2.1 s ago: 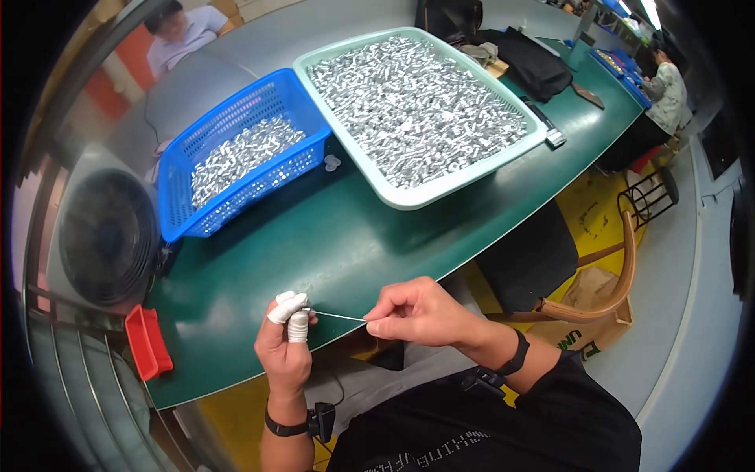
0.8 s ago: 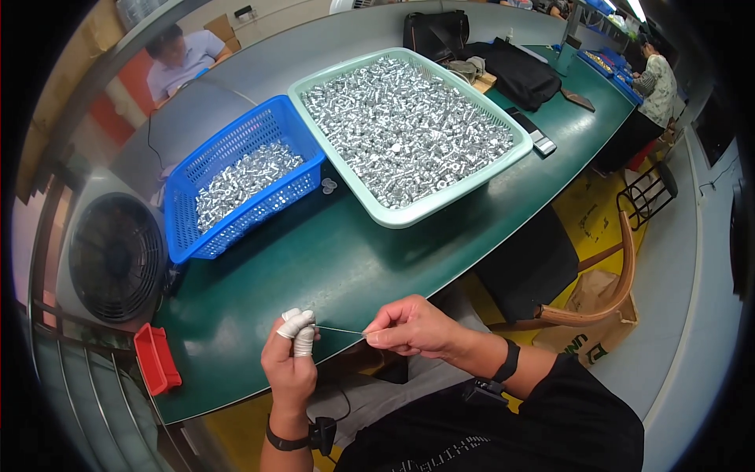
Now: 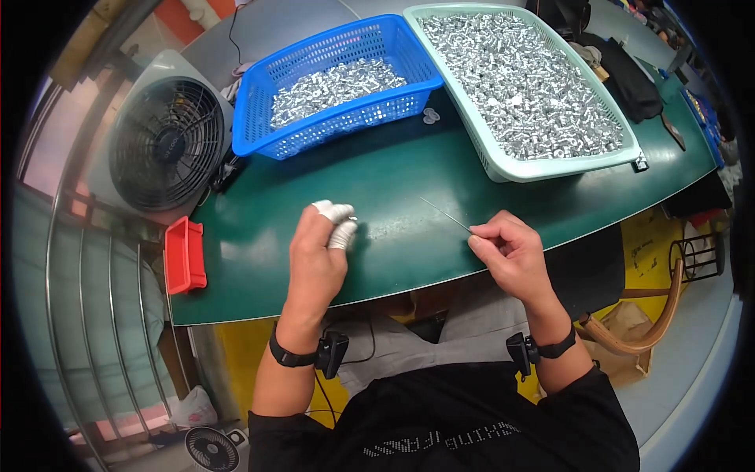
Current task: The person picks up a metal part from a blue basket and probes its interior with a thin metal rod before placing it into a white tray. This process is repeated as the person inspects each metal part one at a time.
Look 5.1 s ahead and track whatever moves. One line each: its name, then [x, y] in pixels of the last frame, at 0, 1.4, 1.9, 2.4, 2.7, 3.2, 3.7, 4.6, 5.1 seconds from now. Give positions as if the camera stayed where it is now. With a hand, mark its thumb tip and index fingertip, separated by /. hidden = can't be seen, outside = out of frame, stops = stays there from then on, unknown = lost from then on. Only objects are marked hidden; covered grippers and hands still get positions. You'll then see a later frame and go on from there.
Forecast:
thin metal rod: [447, 215] [438, 212] [440, 213] [441, 215] [439, 213] [439, 213] [439, 213] [428, 227] [430, 230]
left hand: [347, 226]/[350, 213] [358, 236]/[349, 212] [351, 234]/[345, 212] [344, 234]/[339, 211] [340, 232]/[337, 210] [342, 232]/[339, 211] [345, 233]/[342, 213] [301, 100]/[294, 92] [463, 75]/[460, 58]

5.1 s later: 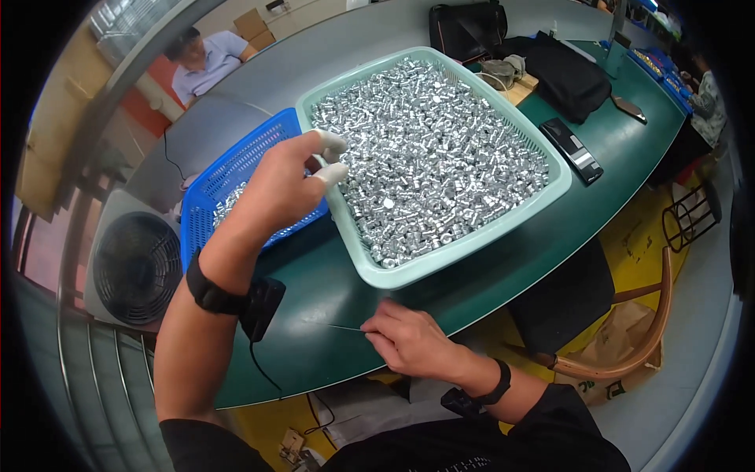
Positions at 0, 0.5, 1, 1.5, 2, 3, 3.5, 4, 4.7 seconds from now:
thin metal rod: [347, 328] [350, 327] [340, 332] [348, 325] [350, 320] [351, 314] [355, 317] hidden hidden
small silver metal part: hidden [396, 163] [274, 240] [284, 246] [288, 247] [292, 244] [291, 242] [286, 245] [282, 245]
left hand: [339, 175]/[337, 154] [388, 159]/[391, 149] [269, 248]/[282, 214] [275, 252]/[283, 232] [280, 256]/[284, 235] [299, 259]/[286, 238] [291, 255]/[286, 235] [282, 253]/[281, 235] [281, 258]/[282, 239]

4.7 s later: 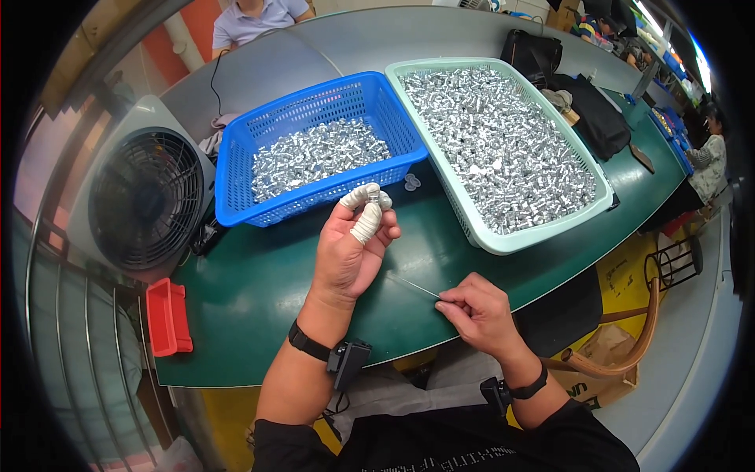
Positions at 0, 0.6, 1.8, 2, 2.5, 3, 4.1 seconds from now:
thin metal rod: hidden [416, 295] [438, 239] [429, 251] [405, 242] [400, 242] [402, 236]
small silver metal part: [374, 197] [374, 200] [404, 216] [404, 236] [383, 226] hidden [363, 200]
left hand: [370, 210]/[374, 191] [363, 209]/[378, 192] [388, 225]/[403, 209] [393, 238]/[406, 228] [374, 225]/[373, 234] [373, 228]/[374, 227] [349, 204]/[361, 194]

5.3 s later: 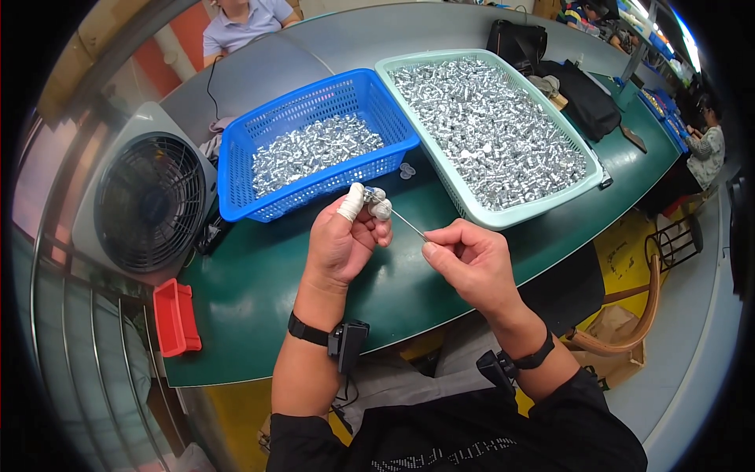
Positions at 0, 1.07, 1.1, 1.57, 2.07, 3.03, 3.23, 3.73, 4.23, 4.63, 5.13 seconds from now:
thin metal rod: [408, 223] [395, 240] [394, 242] [399, 235] [395, 252] [424, 236] [422, 238] [426, 237] [421, 235] [423, 233] [425, 239]
small silver metal part: [369, 195] [377, 227] [377, 230] [377, 232] [376, 235] [377, 206] [379, 207] [389, 213] [389, 212] [398, 214] [402, 221]
left hand: [351, 189]/[378, 199] [373, 219]/[375, 224] [372, 221]/[373, 226] [379, 213]/[369, 230] [377, 236]/[381, 232] [366, 207]/[385, 195] [367, 209]/[387, 196] [379, 211]/[395, 205] [381, 215]/[391, 202] [390, 217]/[398, 206] [395, 224]/[404, 216]
right hand: [428, 251]/[425, 242] [415, 268]/[415, 265] [415, 267]/[415, 264] [423, 249]/[424, 252] [420, 271]/[413, 273] [455, 266]/[455, 261] [451, 268]/[451, 262] [454, 263]/[453, 258] [450, 264]/[443, 262] [446, 262]/[444, 255] [450, 267]/[445, 262]

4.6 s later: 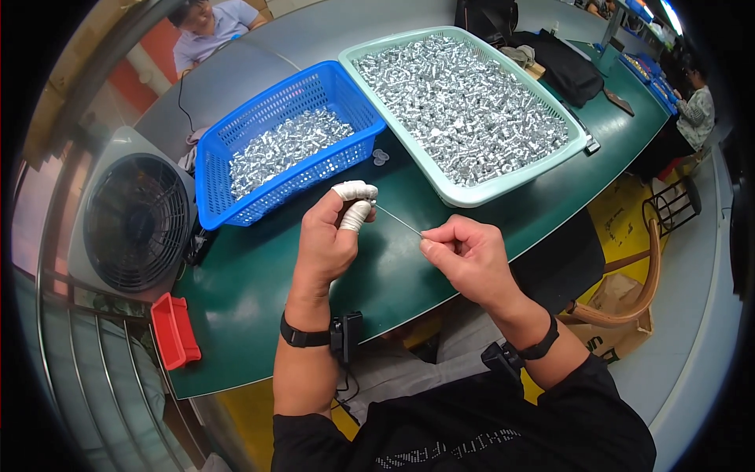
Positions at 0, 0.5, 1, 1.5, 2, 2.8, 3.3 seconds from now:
thin metal rod: [399, 219] [403, 224] [405, 227] [406, 225] [414, 223] [422, 222] [421, 230]
small silver metal part: [372, 203] [377, 209] [379, 213] [380, 211] [367, 213] [354, 189] [335, 246]
left hand: [363, 207]/[371, 195] [370, 213]/[378, 203] [371, 217]/[379, 208] [374, 215]/[381, 204] [366, 218]/[368, 209] [350, 193]/[358, 177] [333, 257]/[331, 224]
right hand: [426, 246]/[423, 239] [431, 251]/[426, 247] [433, 249]/[428, 245] [432, 248]/[429, 245] [443, 245]/[440, 240] [451, 244]/[448, 238] [450, 249]/[448, 242]

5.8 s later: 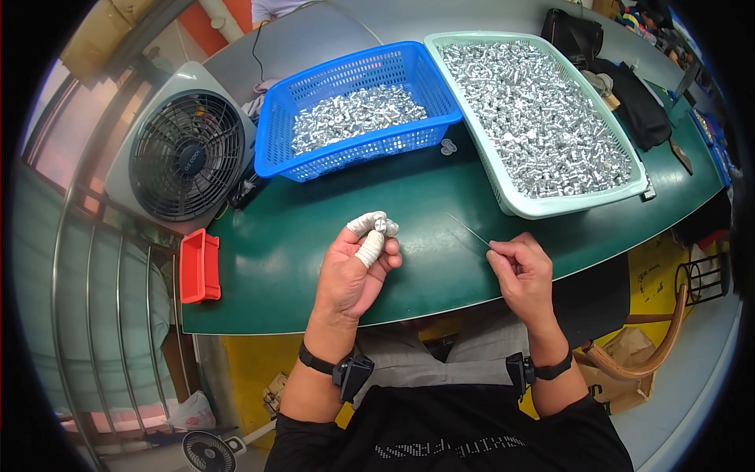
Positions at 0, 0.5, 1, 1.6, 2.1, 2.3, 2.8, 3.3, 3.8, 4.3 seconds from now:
thin metal rod: [470, 230] [470, 230] [467, 231] [464, 233] [476, 232] [468, 231] [465, 240] [461, 248] hidden hidden
small silver metal part: [381, 225] [378, 224] [375, 223] [382, 272] [382, 251] [379, 248] [345, 161] hidden hidden hidden
left hand: [376, 237]/[382, 218] [369, 234]/[379, 213] [368, 236]/[381, 219] [373, 272]/[378, 261] [378, 263]/[375, 245] [382, 260]/[374, 242] [352, 175]/[342, 162] [392, 113]/[384, 95] [506, 125]/[498, 111] [507, 108]/[508, 103]

